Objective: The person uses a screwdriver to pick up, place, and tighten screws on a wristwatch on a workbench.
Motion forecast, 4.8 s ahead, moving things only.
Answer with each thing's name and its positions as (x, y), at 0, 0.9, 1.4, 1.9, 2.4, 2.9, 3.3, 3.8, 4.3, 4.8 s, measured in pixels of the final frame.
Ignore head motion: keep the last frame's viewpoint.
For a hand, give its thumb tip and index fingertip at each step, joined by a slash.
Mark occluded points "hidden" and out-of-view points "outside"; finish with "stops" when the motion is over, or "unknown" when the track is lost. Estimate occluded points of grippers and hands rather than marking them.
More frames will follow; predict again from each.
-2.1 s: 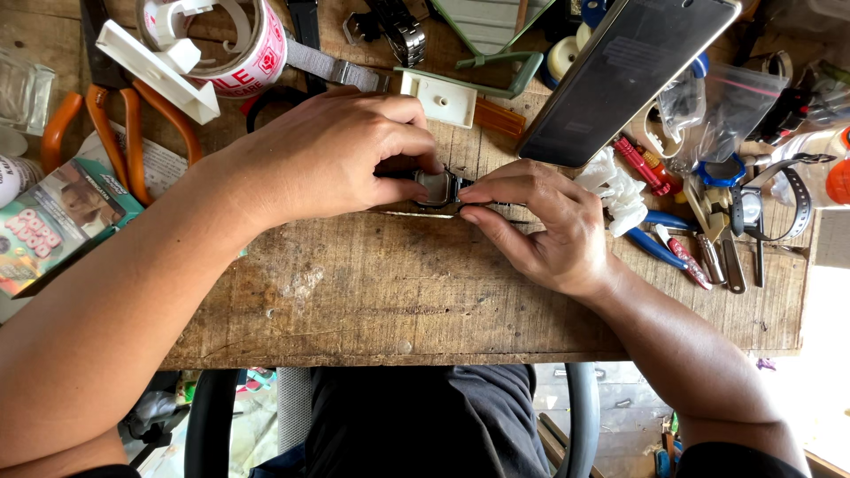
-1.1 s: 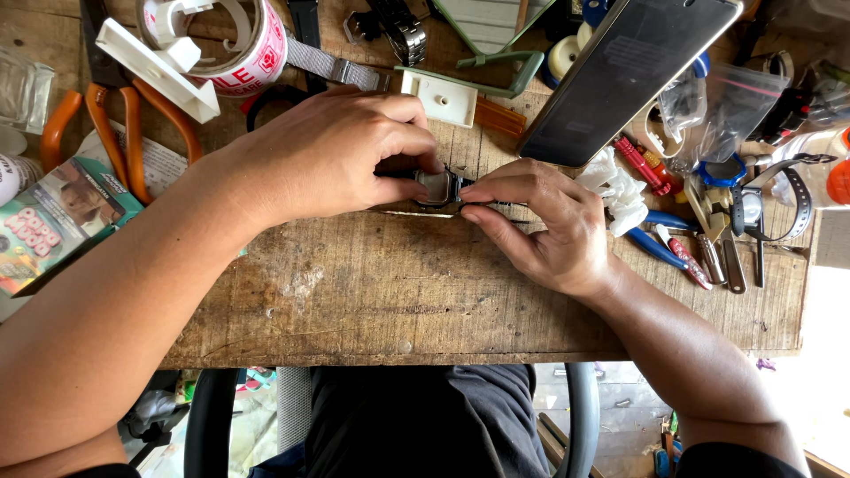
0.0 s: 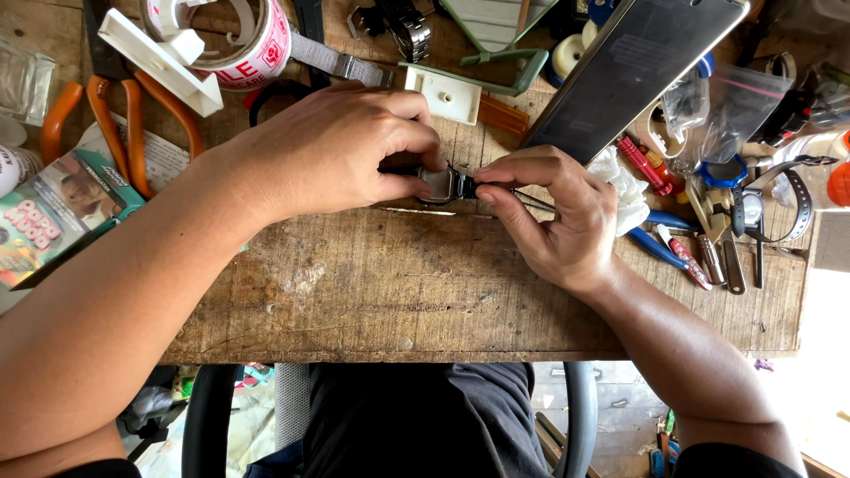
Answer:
small black precision screwdriver: (489, 186) (479, 190) (477, 182) (458, 193) (481, 189) (467, 186) (481, 185) (483, 187) (478, 194) (467, 190)
right hand: (485, 188)/(491, 174) (463, 200)/(484, 179) (460, 193)/(480, 147) (469, 198)/(463, 174) (457, 205)/(490, 183) (453, 202)/(468, 174) (451, 203)/(469, 183) (448, 205)/(488, 187) (446, 209)/(469, 190) (476, 196)/(453, 162)

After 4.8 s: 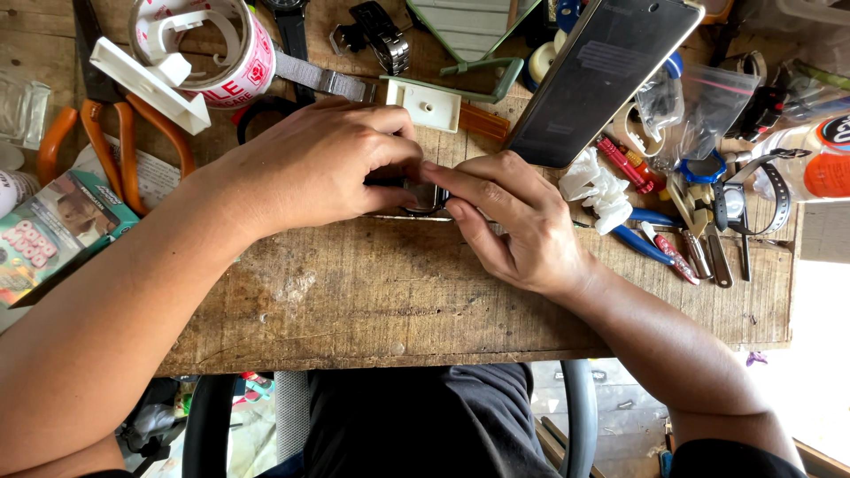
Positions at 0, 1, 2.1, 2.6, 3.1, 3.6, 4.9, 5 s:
small black precision screwdriver: (446, 195) (457, 202) (442, 203) (449, 202) (480, 189) (496, 177) hidden hidden
left hand: (426, 207)/(408, 177) (423, 208)/(409, 189) (422, 206)/(414, 182) (420, 209)/(409, 191) (415, 207)/(414, 183) (412, 206)/(416, 182) (400, 220)/(401, 186) (400, 221)/(400, 189)
right hand: (455, 200)/(432, 169) (431, 218)/(484, 207) (455, 202)/(429, 181) (433, 214)/(435, 196) (466, 189)/(465, 178) (482, 171)/(480, 160) (465, 201)/(455, 187) (469, 201)/(457, 188)

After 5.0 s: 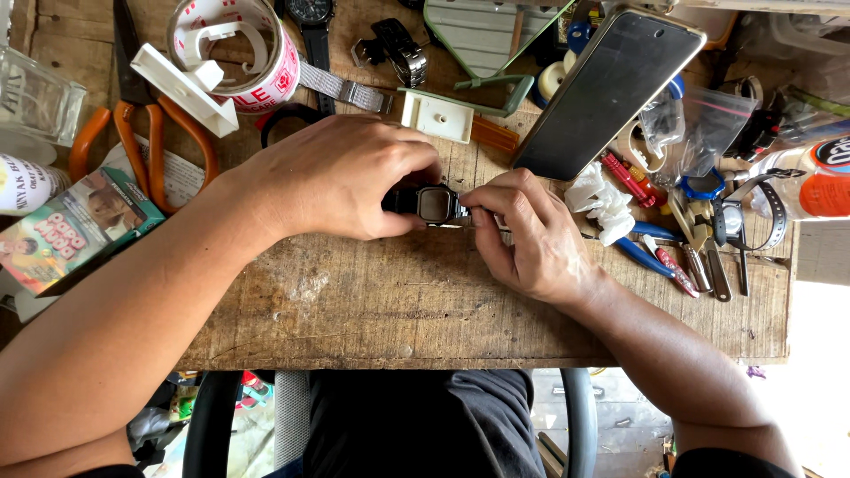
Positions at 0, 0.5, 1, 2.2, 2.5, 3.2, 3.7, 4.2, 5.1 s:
black metal-band wristwatch: (434, 203) (471, 177) (490, 194) (467, 238) (462, 241) (455, 252) (468, 242) (486, 225) (416, 210)
teal Papa Muda printed box: (76, 230) (76, 230) (76, 230) (76, 230) (197, 231) outside (91, 10) stops
left hand: (413, 226)/(414, 195) (458, 221)/(444, 163) (481, 244)/(462, 183) (401, 74)/(381, 41) (220, 285)/(156, 184) outside (467, 79)/(451, 21) (477, 264)/(523, 165) (410, 245)/(384, 195)
right hand: (482, 207)/(470, 195) (500, 214)/(520, 202) (507, 206)/(502, 199) (484, 230)/(460, 203) (481, 233)/(456, 206) (470, 247)/(444, 218) (484, 234)/(458, 206) (502, 217)/(489, 186) (475, 232)/(476, 214)

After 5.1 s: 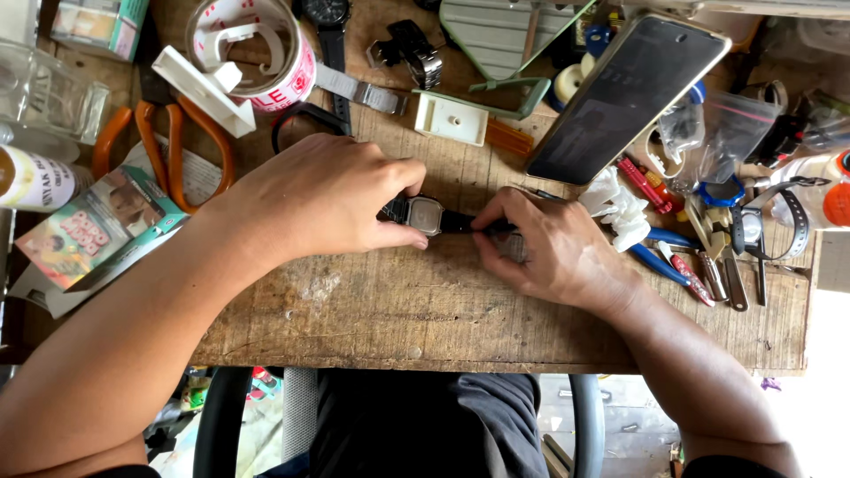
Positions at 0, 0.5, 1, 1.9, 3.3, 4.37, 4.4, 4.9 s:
black metal-band wristwatch: (425, 215) (438, 207) (440, 212) (433, 214) (434, 213) (440, 215) stops
small black precision screwdriver: (542, 194) (529, 201) (517, 208) (521, 217) (545, 188) (490, 187) stops
left hand: (418, 250)/(394, 200) (433, 234)/(399, 195) (440, 217)/(435, 202) (428, 227)/(419, 225) (419, 220)/(420, 225) (423, 216)/(424, 225) stops
right hand: (482, 239)/(484, 220) (485, 230)/(486, 198) (481, 194)/(481, 180) (468, 201)/(463, 192) (539, 189)/(505, 182) (479, 192)/(483, 176) stops

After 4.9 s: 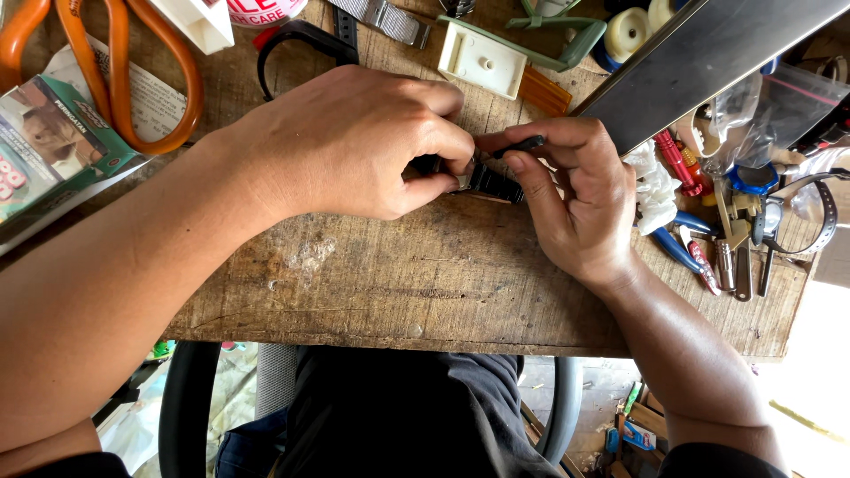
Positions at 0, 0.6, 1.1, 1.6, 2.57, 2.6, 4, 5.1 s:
small black precision screwdriver: (518, 146) (499, 154) (493, 155) (510, 153) (500, 152) stops
right hand: (514, 153)/(520, 135) (510, 153)/(513, 114) (492, 164)/(500, 142) (500, 156)/(523, 130) (522, 156)/(517, 125) (522, 154)/(518, 124) (501, 157)/(508, 139) (524, 157)/(512, 125)

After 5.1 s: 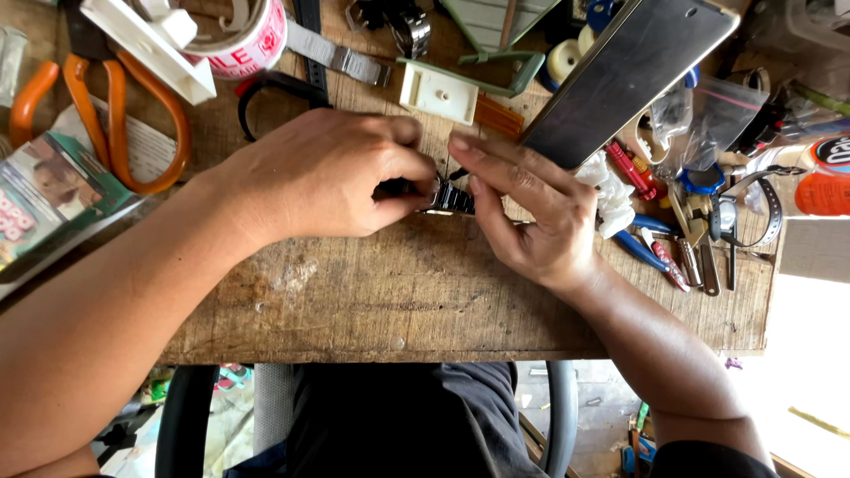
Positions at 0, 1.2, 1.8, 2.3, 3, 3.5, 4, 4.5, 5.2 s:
black metal-band wristwatch: (430, 195) (434, 193) (434, 196) (434, 195) (434, 193) (428, 192) (426, 191) (429, 170) (428, 164)
small black precision screwdriver: (457, 174) (455, 175) (473, 179) (463, 178) (468, 182) (517, 165) (499, 176) (484, 186) (486, 186)
left hand: (425, 205)/(417, 204) (426, 204)/(418, 201) (429, 207)/(419, 202) (424, 207)/(423, 202) (430, 209)/(417, 200) (421, 209)/(415, 203) (416, 218)/(417, 195) (422, 199)/(423, 171) (426, 189)/(430, 150)
right hand: (479, 175)/(462, 148) (468, 178)/(457, 157) (451, 185)/(477, 168) (475, 184)/(456, 149) (447, 195)/(467, 174) (498, 160)/(487, 146) (454, 169)/(450, 160) (458, 173)/(460, 162) (452, 182)/(455, 171)

